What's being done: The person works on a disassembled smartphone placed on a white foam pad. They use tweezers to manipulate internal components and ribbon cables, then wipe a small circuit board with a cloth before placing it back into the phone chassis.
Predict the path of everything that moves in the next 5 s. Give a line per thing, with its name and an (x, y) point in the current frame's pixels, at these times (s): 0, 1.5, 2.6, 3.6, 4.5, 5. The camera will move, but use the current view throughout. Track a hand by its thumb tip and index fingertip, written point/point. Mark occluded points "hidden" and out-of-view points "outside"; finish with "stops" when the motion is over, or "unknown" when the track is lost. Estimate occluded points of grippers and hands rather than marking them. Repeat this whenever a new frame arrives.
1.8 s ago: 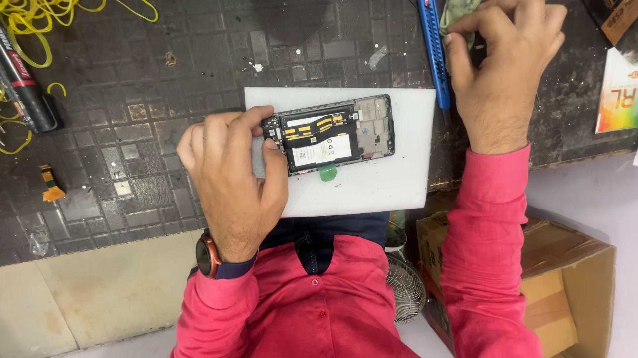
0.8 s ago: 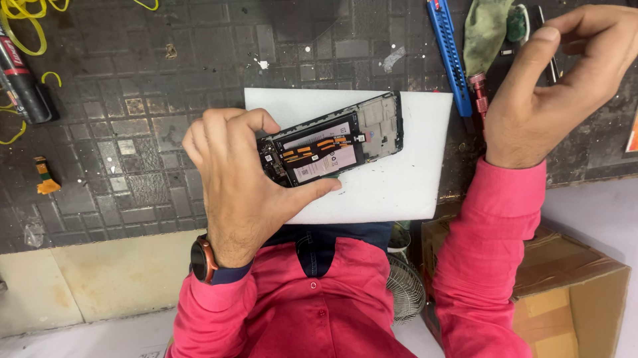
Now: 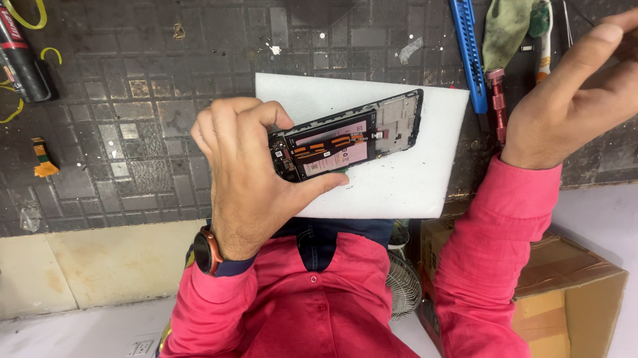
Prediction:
disassembled smartphone chassis: (347, 137) (343, 152) (339, 151) (375, 175) (367, 157) (367, 157)
thin black antenna cable: (584, 17) (554, 42) hidden hidden hidden hidden
left hand: (338, 175)/(281, 116) (277, 178)/(287, 136) (275, 161)/(256, 120) (321, 252)/(266, 208) (304, 227)/(258, 202) (394, 299)/(400, 241)
right hand: (610, 33)/(600, 19) (610, 67)/(574, 62) outside/(617, 115) (409, 203)/(406, 183) (436, 126)/(410, 108) (483, 322)/(475, 319)

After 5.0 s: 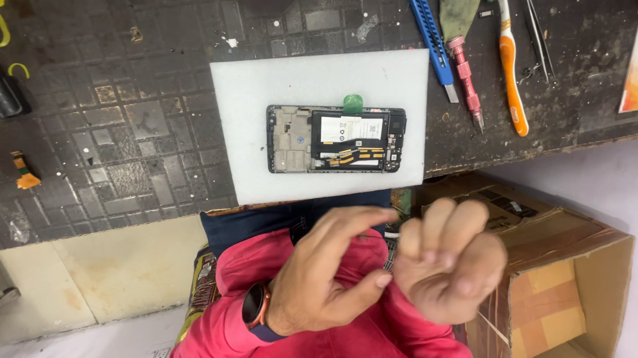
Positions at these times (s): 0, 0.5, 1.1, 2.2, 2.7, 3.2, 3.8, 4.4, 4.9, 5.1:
thin black antenna cable: hidden (369, 238) hidden (370, 172) (371, 183) (389, 189) (360, 207) (382, 196) (393, 184) (398, 189)
left hand: (380, 276)/(379, 217) (378, 248)/(375, 231) (362, 172)/(355, 168) (362, 179)/(356, 168) (366, 187)/(357, 178) (369, 187)/(346, 154) (359, 203)/(347, 189) (366, 193)/(365, 183) (385, 206)/(381, 178) (378, 197)/(391, 183)
right hand: (466, 286)/(459, 285) (464, 263)/(458, 255) (423, 175)/(436, 168) (389, 179)/(414, 165) (379, 178)/(393, 176) (402, 207)/(408, 204) (344, 208)/(357, 208) (384, 203)/(402, 182) (412, 193)/(409, 190) (419, 194)/(408, 192)

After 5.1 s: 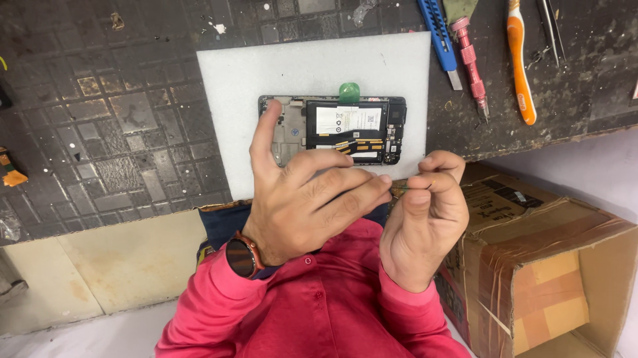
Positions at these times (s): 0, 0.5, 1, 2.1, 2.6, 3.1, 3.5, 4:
thin black antenna cable: (395, 186) (374, 168) (363, 167) (355, 161) (355, 160) (357, 161) stops
left hand: (374, 194)/(387, 180) (362, 176)/(363, 171) (354, 174)/(347, 176) (343, 166)/(342, 164) (342, 166)/(337, 167) (348, 165)/(340, 163) (351, 167)/(341, 167) (352, 165)/(342, 167)
right hand: (417, 191)/(407, 188) (422, 176)/(436, 167) (388, 169)/(417, 120) (381, 162)/(396, 118) (382, 156)/(391, 147) (382, 155)/(380, 148) (383, 151)/(386, 147) (384, 150)/(394, 147)

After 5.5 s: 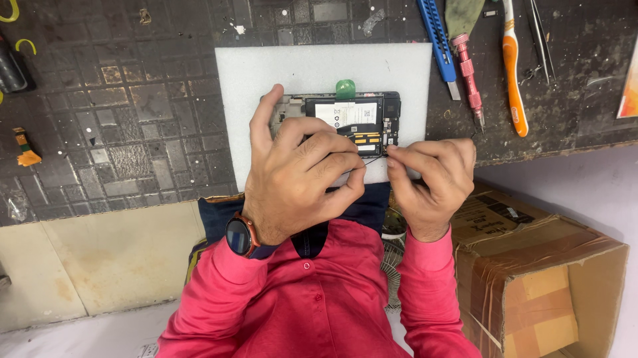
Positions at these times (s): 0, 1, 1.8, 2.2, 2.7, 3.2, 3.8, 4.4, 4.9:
right hand: (388, 154)/(395, 149) (388, 156)/(390, 148) (393, 152)/(395, 146) (394, 150)/(398, 148) (396, 155)/(391, 145) (404, 148)/(404, 143) (400, 144)/(408, 135) (395, 143)/(407, 138) (402, 144)/(410, 137)

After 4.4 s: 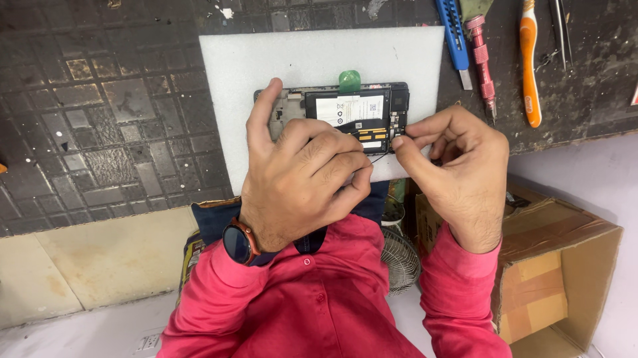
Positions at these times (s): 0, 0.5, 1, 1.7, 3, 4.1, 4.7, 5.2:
right hand: (398, 141)/(410, 135) (404, 141)/(413, 134) (405, 142)/(414, 135) (402, 141)/(413, 137) (404, 152)/(417, 149) (403, 156)/(394, 145) (407, 154)/(406, 150) (413, 141)/(420, 138)

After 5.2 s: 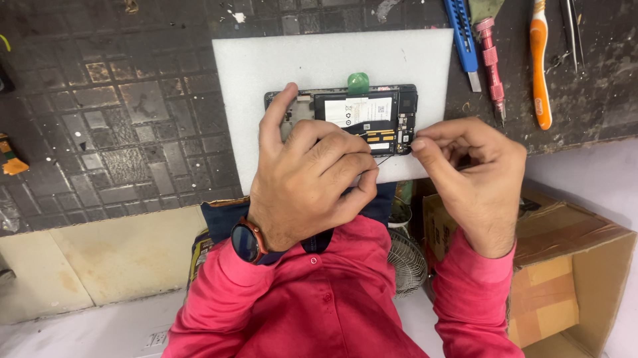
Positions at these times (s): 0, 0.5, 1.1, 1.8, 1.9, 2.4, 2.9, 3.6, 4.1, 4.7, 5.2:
right hand: (419, 140)/(425, 137) (407, 137)/(420, 139) (404, 140)/(416, 141) (401, 141)/(413, 145) (401, 140)/(412, 144) (401, 141)/(414, 143) (408, 141)/(415, 142) (404, 144)/(419, 144) (409, 146)/(422, 139) (408, 156)/(401, 147) (410, 157)/(399, 147)

